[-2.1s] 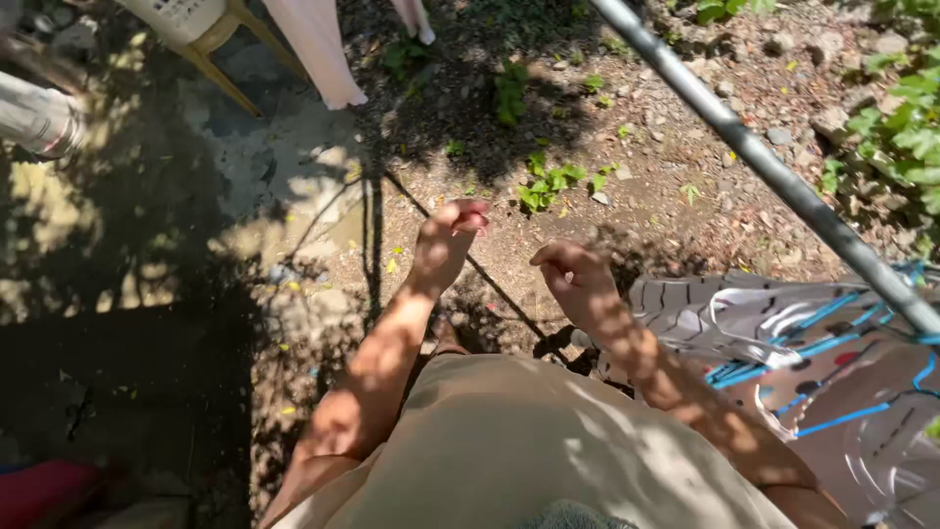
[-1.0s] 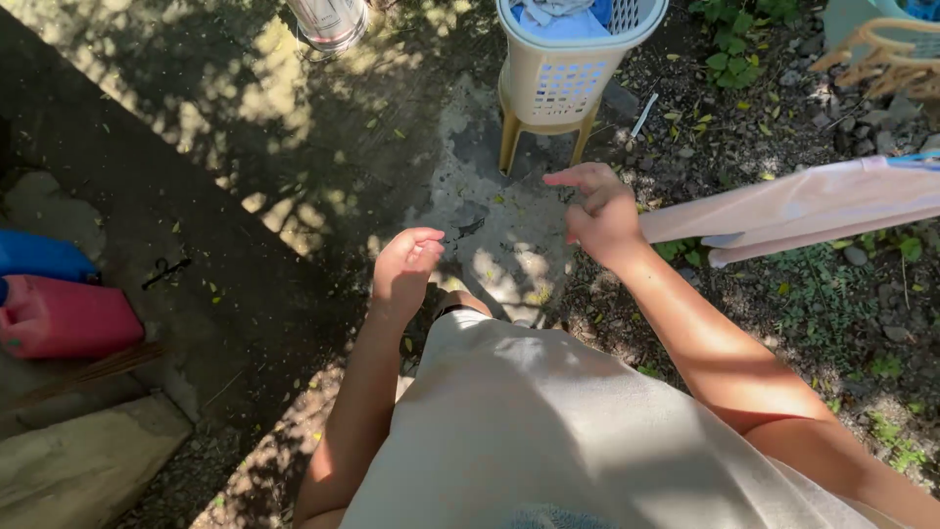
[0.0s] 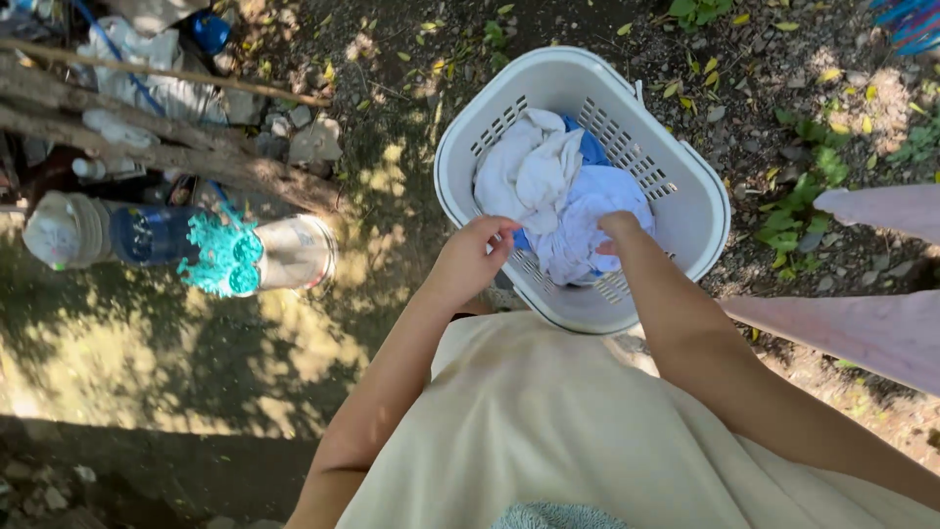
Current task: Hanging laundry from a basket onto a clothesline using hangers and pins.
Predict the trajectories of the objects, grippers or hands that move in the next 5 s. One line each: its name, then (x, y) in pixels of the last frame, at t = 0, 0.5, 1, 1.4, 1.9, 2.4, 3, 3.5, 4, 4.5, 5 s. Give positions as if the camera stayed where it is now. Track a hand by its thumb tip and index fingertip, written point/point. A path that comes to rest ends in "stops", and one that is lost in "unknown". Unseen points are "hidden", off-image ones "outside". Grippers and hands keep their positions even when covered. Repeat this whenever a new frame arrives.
small white shirt with orange print: (595, 217) (533, 220) (593, 115) (425, 53) (368, 122) (369, 70) (297, 25) (378, 114) (389, 114) (422, 145) (415, 78)
left hand: (509, 242)/(517, 227) (520, 238)/(536, 179) (503, 23)/(560, 53) outside (334, 99)/(330, 4) outside outside (317, 92)/(337, 87) (288, 24)/(293, 10) (334, 62)/(349, 66) (326, 59)/(350, 35)
right hand: (597, 224)/(601, 221) (537, 177)/(541, 158) (566, 223)/(601, 205) (555, 102)/(542, 52) (370, 79)/(349, 78) (479, 96)/(476, 70) (396, 69)/(407, 47) (425, 67)/(428, 56) (480, 47)/(474, 64) (505, 136)/(515, 139) (476, 69)/(489, 59)

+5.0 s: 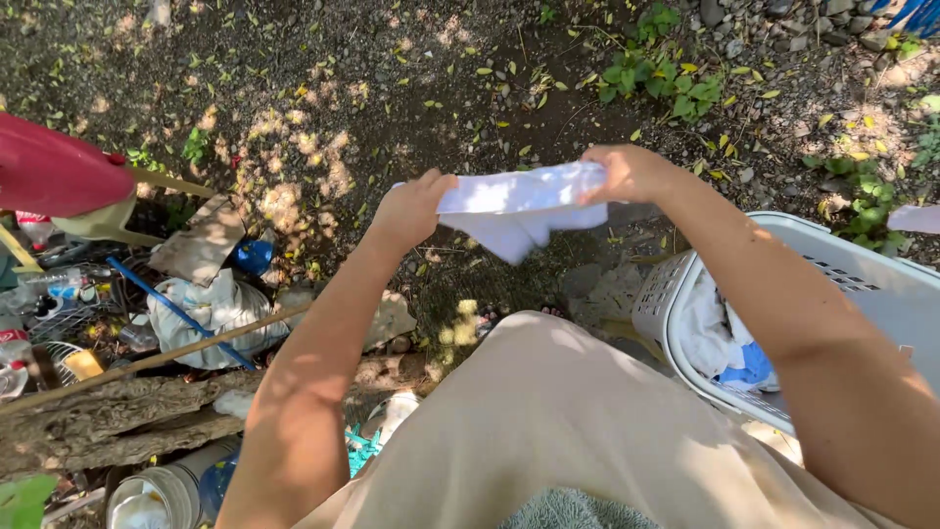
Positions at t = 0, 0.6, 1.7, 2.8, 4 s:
small white shirt with orange print: (517, 203) (514, 222) (528, 255) (582, 277) (641, 130)
left hand: (433, 209)/(451, 183) (452, 244)/(445, 220) (457, 243)/(469, 234) (529, 210)/(554, 184) (628, 96)/(651, 90)
right hand: (574, 181)/(578, 169) (615, 176)/(593, 157) (597, 235)/(580, 217) (611, 329)/(624, 313) (775, 105)/(790, 90)

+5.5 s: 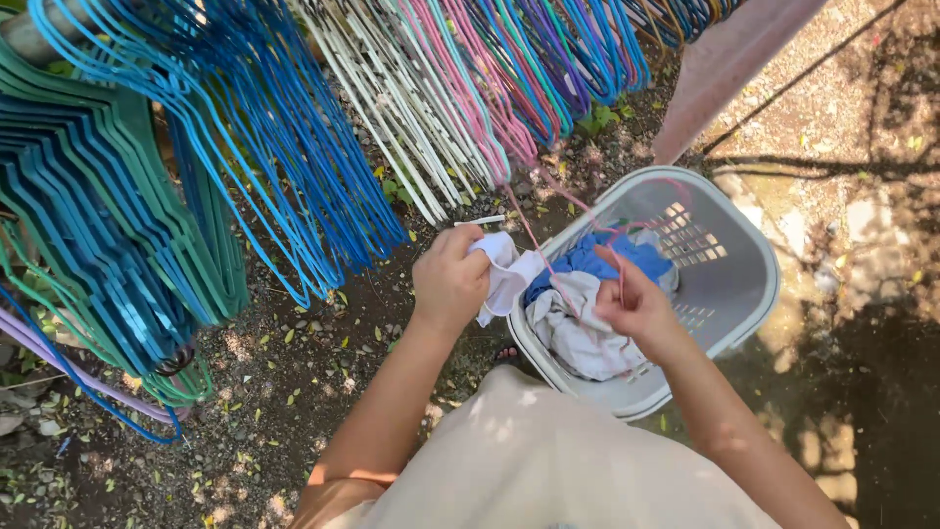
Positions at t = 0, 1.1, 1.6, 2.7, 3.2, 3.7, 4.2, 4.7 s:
small white shirt with orange print: (504, 273) (711, 514) outside outside (833, 520) outside outside outside
pink clothes hanger: (595, 235) (761, 492) outside (776, 499) (832, 457) outside outside outside
left hand: (485, 259)/(485, 256) (786, 507)/(739, 479) outside (768, 484)/(798, 489) (839, 440)/(878, 457) (933, 351)/outside outside outside
right hand: (595, 312)/(585, 265) (801, 508)/(823, 508) outside outside outside outside outside outside

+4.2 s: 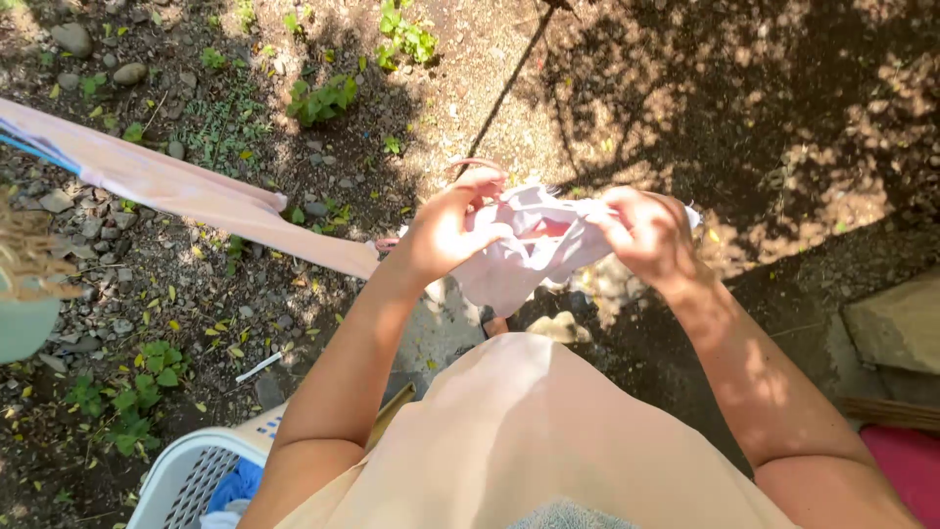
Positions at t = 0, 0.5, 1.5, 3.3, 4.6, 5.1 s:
small white shirt with orange print: (536, 242) (571, 69) outside outside hidden hidden
pink clothes hanger: (521, 213) (591, 34) outside outside hidden hidden
left hand: (502, 218)/(508, 193) (437, 48)/(445, 14) outside outside outside (433, 205)/(428, 209)
right hand: (595, 214)/(601, 213) (665, 48)/(675, 44) outside outside outside (345, 170)/(349, 178)

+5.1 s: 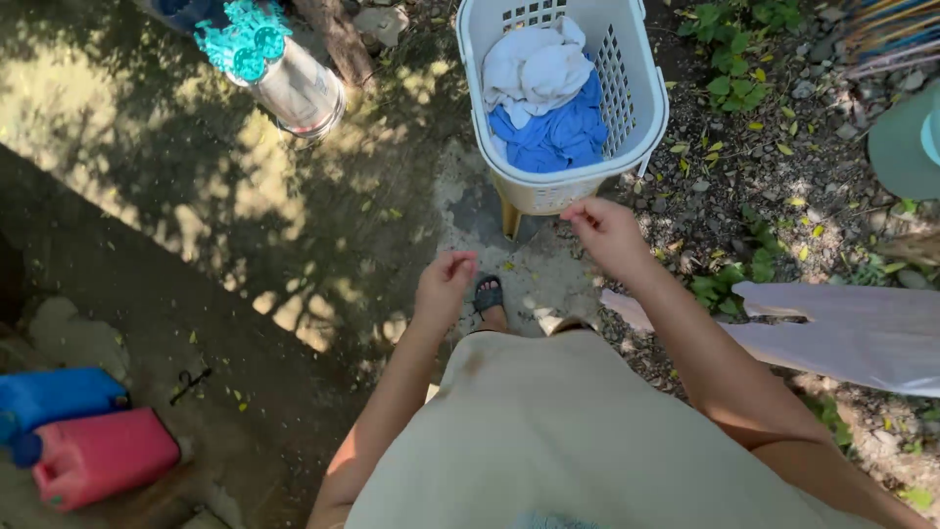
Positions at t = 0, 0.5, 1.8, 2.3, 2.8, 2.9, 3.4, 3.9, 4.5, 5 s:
blue garment: (558, 135) (554, 162) (606, 193) (602, 325) (644, 377) (641, 397) (646, 398) (637, 362) (529, 234) (446, 161)
left hand: (468, 259)/(473, 252) (470, 107)/(478, 103) (585, 129)/(614, 162) (581, 282)/(625, 279) (612, 367)/(619, 366) (586, 368)/(591, 359) (621, 366)/(646, 362) (572, 283)/(582, 288) (426, 208)/(469, 166) (320, 195)/(350, 172)
right hand: (575, 217)/(566, 214) (552, 175)/(554, 178) (606, 223)/(593, 195) (659, 437)/(667, 401) (692, 440)/(704, 441) (702, 442)/(712, 438) (695, 460)/(709, 446) (694, 404)/(716, 396) (620, 230)/(593, 218) (540, 120)/(507, 111)

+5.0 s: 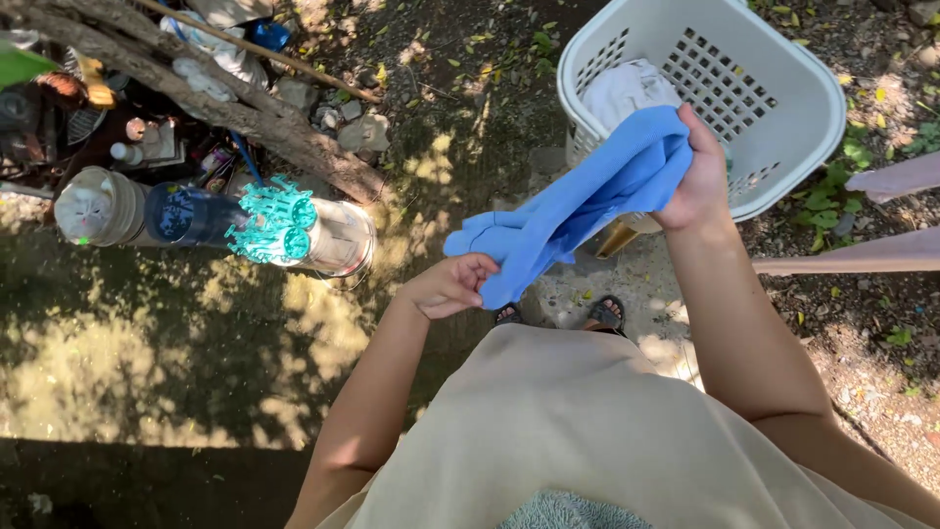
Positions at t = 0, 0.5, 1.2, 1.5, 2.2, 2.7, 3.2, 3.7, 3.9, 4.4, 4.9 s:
blue garment: (580, 198) (530, 161) (527, 117) (489, 69) outside (489, 82) (494, 45) (490, 101) (482, 85) (448, 152) (464, 78)
left hand: (469, 300)/(485, 261) (498, 210)/(519, 194) (443, 105)/(451, 71) (440, 34)/outside outside (451, 43)/(467, 35) outside (440, 75)/(445, 72) (436, 38)/(440, 41) (414, 78)/(424, 60) (460, 85)/(467, 72)
right hand: (690, 108)/(654, 117) (577, 108)/(534, 111) (617, 74)/(576, 76) (567, 118)/(548, 102) (508, 38)/(530, 11) (541, 112)/(552, 104) (540, 86)/(547, 66) (553, 103)/(549, 103) (554, 53)/(543, 54) (512, 138)/(511, 140) (484, 120)/(492, 86)

